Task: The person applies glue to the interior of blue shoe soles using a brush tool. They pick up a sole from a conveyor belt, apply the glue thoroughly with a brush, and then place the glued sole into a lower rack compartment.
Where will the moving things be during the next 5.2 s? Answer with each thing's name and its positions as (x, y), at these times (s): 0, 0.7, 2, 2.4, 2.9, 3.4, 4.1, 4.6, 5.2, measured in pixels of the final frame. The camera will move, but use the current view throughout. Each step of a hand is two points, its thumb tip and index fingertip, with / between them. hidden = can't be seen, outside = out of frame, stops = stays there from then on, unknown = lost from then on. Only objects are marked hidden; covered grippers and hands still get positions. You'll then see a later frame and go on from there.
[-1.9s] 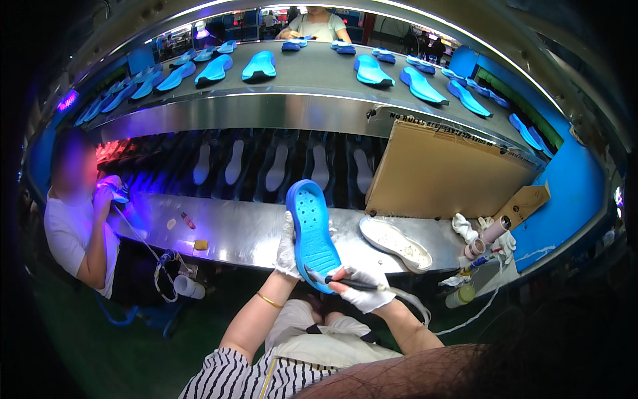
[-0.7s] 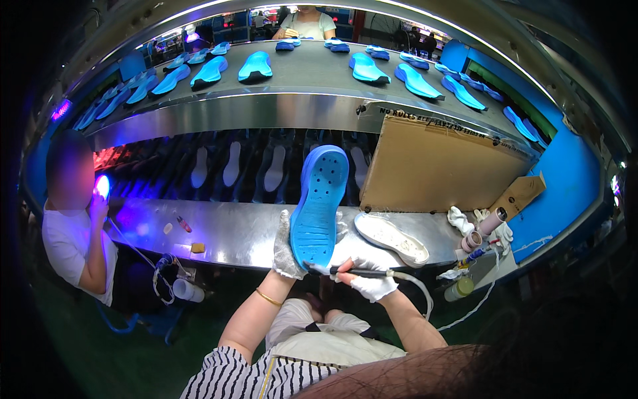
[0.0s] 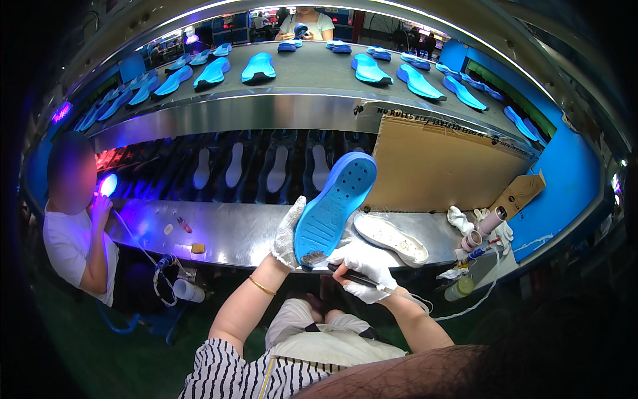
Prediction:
blue shoe sole: (333, 209) (342, 248) (330, 235) (328, 241) (317, 220) (321, 62) (332, 55) stops
blue shoe sole: (258, 68) (258, 68) (258, 68) (258, 68) (258, 68) (258, 68) (278, 73) (306, 306) (332, 291)
black glue brush with hose: (344, 272) (360, 267) (361, 249) (368, 228) (378, 254) (408, 250) (388, 256) (385, 270) (357, 280)
left hand: (302, 198)/(337, 205) (333, 223)/(345, 238) (307, 235)/(330, 231) (305, 236)/(339, 236) (289, 211)/(324, 214) (334, 95)/(342, 86) (254, 93)/(248, 89) (289, 223)/(323, 245) (301, 251)/(336, 251)
right hand: (343, 280)/(343, 276) (353, 277)/(351, 273) (348, 245)/(350, 245) (358, 225)/(363, 222) (369, 261)/(372, 257) (400, 253)/(407, 248) (377, 259)/(384, 246) (375, 271)/(384, 260) (343, 283)/(350, 273)

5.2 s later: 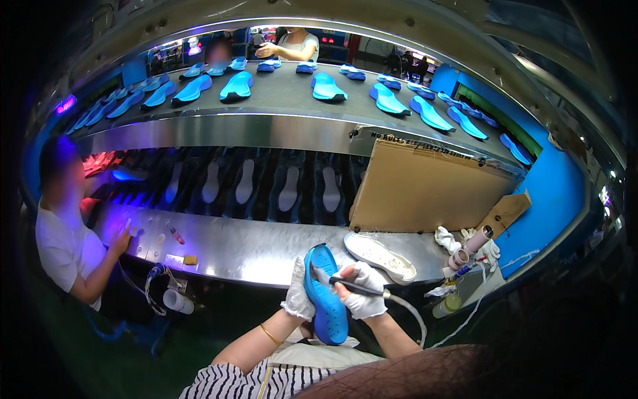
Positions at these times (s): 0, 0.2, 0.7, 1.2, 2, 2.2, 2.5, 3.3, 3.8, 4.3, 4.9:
blue shoe sole: (325, 294) (319, 294) (323, 302) (305, 257) (332, 253) (338, 256) (331, 260) (290, 243) (327, 287) (312, 273) (319, 250)
black glue brush with hose: (348, 284) (337, 299) (354, 310) (339, 303) (352, 296) (350, 290) (353, 284) (367, 268) (344, 294) (343, 301) (349, 293)
left hand: (297, 258)/(330, 260) (291, 256)/(329, 260) (298, 281)/(330, 288) (270, 253)/(323, 251) (313, 245)/(341, 242) (337, 237)/(345, 243) (340, 237)/(345, 244) (268, 206)/(305, 214) (305, 267)/(332, 265) (286, 256)/(320, 257) (282, 252)/(327, 246)
right hand: (335, 287)/(342, 277) (326, 298)/(329, 292) (344, 314)/(348, 308) (331, 308)/(333, 303) (344, 306)/(342, 299) (340, 297)/(340, 293) (343, 296)/(342, 290) (359, 272)/(366, 268) (334, 291)/(337, 286) (332, 305)/(333, 292) (340, 298)/(342, 290)

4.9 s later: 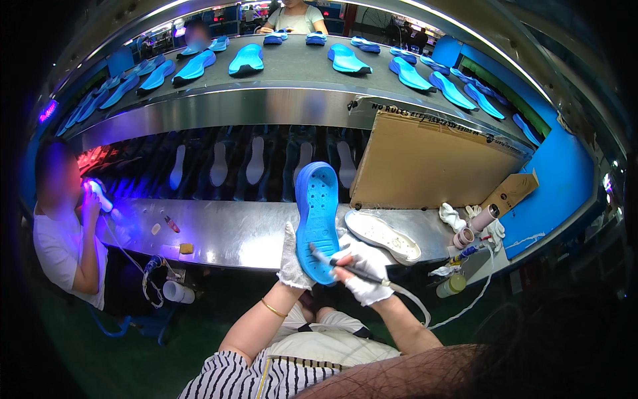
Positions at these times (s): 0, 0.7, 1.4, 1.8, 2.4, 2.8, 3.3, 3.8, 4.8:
blue shoe sole: (317, 222) (317, 209) (335, 213) (342, 238) (329, 218) (322, 229) (322, 236) (319, 244) (325, 251)
left hand: (282, 225)/(327, 219) (278, 212)/(322, 206) (296, 197)/(332, 207) (328, 215)/(345, 229) (298, 208)/(331, 212) (298, 226)/(323, 224) (294, 235)/(327, 231) (289, 237)/(321, 232) (293, 238)/(327, 236)
right hand: (338, 272)/(340, 264) (337, 281)/(337, 274) (339, 276)/(338, 271) (345, 278)/(343, 272) (331, 279)/(330, 273) (328, 272)/(331, 269) (324, 271)/(327, 267) (337, 265)/(338, 259) (346, 259)/(348, 252)

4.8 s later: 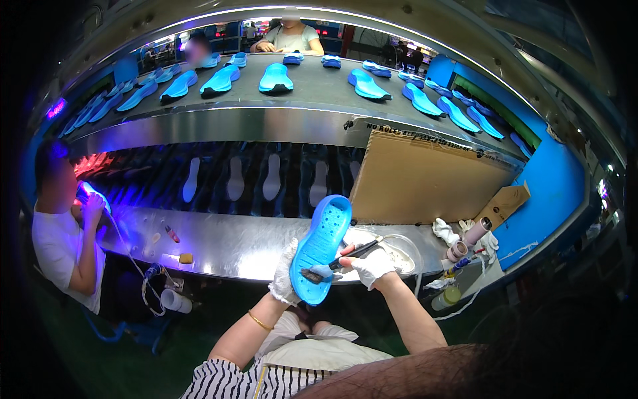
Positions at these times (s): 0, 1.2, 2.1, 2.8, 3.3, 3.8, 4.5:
blue shoe sole: (320, 249) (320, 77) (330, 76) stops
blue shoe sole: (276, 79) (276, 79) (249, 84) (292, 302) (322, 294) (308, 296) (302, 267)
black glue brush with hose: (341, 260) (404, 252) (379, 262) (356, 280) (341, 285) (325, 303) (335, 305)
left hand: (292, 240)/(323, 240) (338, 118)/(346, 116) (237, 94)/(236, 87) (265, 257)/(311, 266) (288, 264)/(324, 260) (276, 257)/(317, 262) (272, 261)/(323, 262)
right hand: (340, 260)/(342, 255) (398, 257)/(409, 248) (367, 264)/(375, 255) (347, 283)/(354, 275) (325, 283)/(331, 275) (318, 304)/(322, 297) (327, 304)/(330, 302)

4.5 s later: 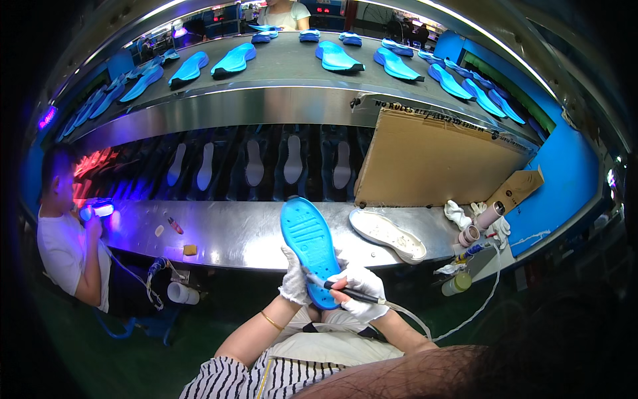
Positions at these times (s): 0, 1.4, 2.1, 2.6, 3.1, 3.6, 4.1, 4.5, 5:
blue shoe sole: (311, 251) (327, 234) (295, 198) (326, 267) (318, 258) (307, 242) (311, 221) (311, 215) (322, 218)
black glue brush with hose: (344, 290) (351, 267) (371, 245) (363, 253) (338, 287) (354, 271) (352, 274) (348, 278) (351, 286)
left hand: (280, 246)/(332, 246) (334, 210)/(340, 217) (255, 180)/(301, 181) (309, 251)/(337, 251) (291, 241)/(328, 239) (271, 231)/(312, 222) (269, 234)/(318, 221) (270, 228)/(315, 217) (278, 220)/(318, 214)
right hand: (337, 289)/(340, 287) (344, 278)/(342, 273) (361, 253)/(366, 247) (350, 256)/(356, 249) (328, 286)/(331, 276) (340, 276)/(345, 269) (340, 279)/(342, 274) (339, 286)/(339, 281) (343, 295)/(344, 291)

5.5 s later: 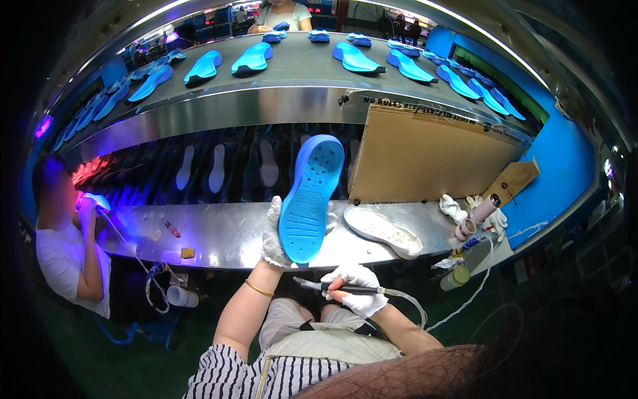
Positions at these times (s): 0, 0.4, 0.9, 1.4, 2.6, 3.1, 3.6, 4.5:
blue shoe sole: (310, 199) (332, 210) (343, 238) (338, 240) (327, 233) (320, 213) (309, 52) (310, 51)
black glue brush with hose: (340, 288) (342, 267) (348, 264) (373, 258) (365, 236) (373, 252) (410, 248) (390, 252)
left hand: (274, 198)/(315, 196) (301, 194)/(335, 206) (329, 217)/(344, 230) (324, 216)/(343, 231) (302, 231)/(334, 226) (291, 205)/(328, 207) (312, 86)/(318, 75) (230, 82)/(226, 73)
right hand: (333, 293)/(335, 288) (335, 274)/(336, 269) (344, 273)/(344, 268) (362, 269)/(361, 264) (345, 233)/(347, 229) (366, 259)/(369, 250) (399, 251)/(405, 242) (386, 254)/(390, 246)

